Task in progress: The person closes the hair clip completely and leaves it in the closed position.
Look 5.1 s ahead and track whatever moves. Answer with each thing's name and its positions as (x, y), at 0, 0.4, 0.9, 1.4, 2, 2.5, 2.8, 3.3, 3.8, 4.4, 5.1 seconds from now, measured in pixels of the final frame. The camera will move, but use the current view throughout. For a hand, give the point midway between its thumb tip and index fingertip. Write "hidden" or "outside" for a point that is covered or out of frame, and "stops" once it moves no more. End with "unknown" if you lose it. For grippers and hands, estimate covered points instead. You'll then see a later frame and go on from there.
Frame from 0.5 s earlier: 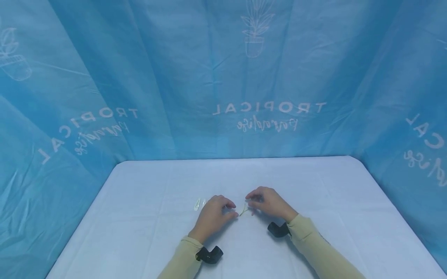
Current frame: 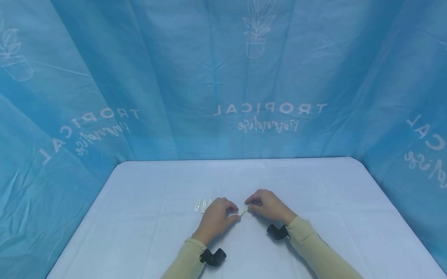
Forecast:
yellow snap hair clip: (244, 211) (244, 212) (244, 211) (242, 210) (241, 208) (241, 206) stops
left hand: (240, 215) (240, 215) (241, 216) (239, 214) (238, 211) (237, 208) (236, 207) (234, 205) stops

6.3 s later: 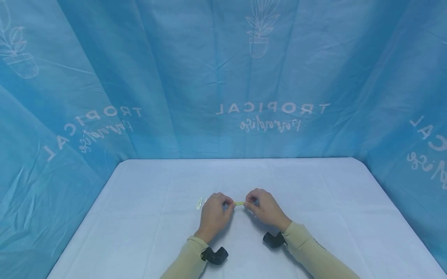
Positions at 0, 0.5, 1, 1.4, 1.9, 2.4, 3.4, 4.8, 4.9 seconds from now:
yellow snap hair clip: (240, 204) (239, 202) (239, 201) (240, 203) (238, 206) (234, 206) (226, 206) (223, 204) (223, 204)
left hand: (234, 204) (233, 203) (235, 206) (236, 206) (234, 211) (231, 212) (225, 210) stops
right hand: (246, 204) (245, 204) (246, 200) (247, 200) (244, 201) (238, 200) (229, 199) (225, 200) (225, 200)

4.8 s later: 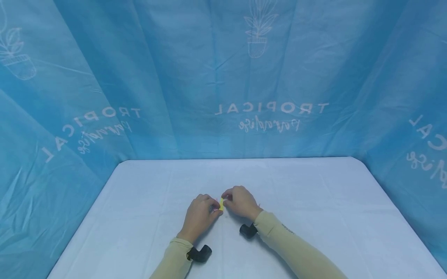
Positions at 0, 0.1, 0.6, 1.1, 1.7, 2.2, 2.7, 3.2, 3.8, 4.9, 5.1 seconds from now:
left hand: (221, 210) (221, 210) (221, 208) (223, 208) (230, 208) (238, 209) (249, 209) (253, 211) stops
right hand: (224, 201) (225, 200) (230, 197) (242, 193) (252, 192) (257, 195) (259, 198) (259, 200) stops

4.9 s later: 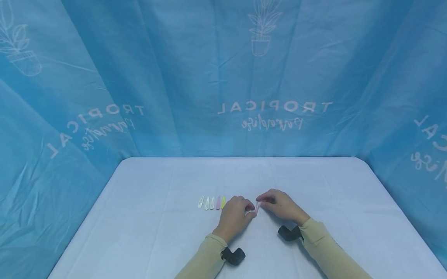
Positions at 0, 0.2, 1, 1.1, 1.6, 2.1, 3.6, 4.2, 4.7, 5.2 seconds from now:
pink snap hair clip: (258, 208) (258, 208) (256, 206) (256, 205) (254, 204) (254, 202) (253, 203) stops
left hand: (256, 212) (256, 212) (254, 209) (254, 208) (251, 206) (249, 204) (248, 203) stops

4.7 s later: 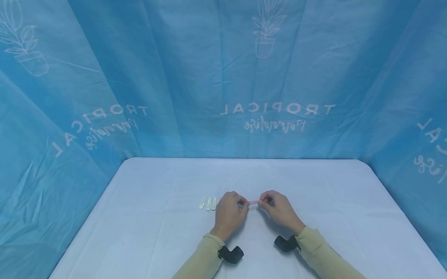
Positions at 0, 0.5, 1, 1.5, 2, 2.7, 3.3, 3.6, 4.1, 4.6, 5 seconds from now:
pink snap hair clip: (254, 202) (252, 201) (254, 201) (255, 200) (255, 201) (252, 203) (246, 203) (242, 203) (238, 205) (235, 205) (233, 205)
left hand: (248, 204) (246, 203) (249, 203) (250, 204) (250, 205) (250, 207) (244, 208) (241, 209) (238, 211) (235, 210) (233, 209)
right hand: (261, 203) (260, 203) (261, 201) (261, 200) (261, 199) (257, 198) (250, 197) (245, 197) (241, 198) (237, 198) (236, 198)

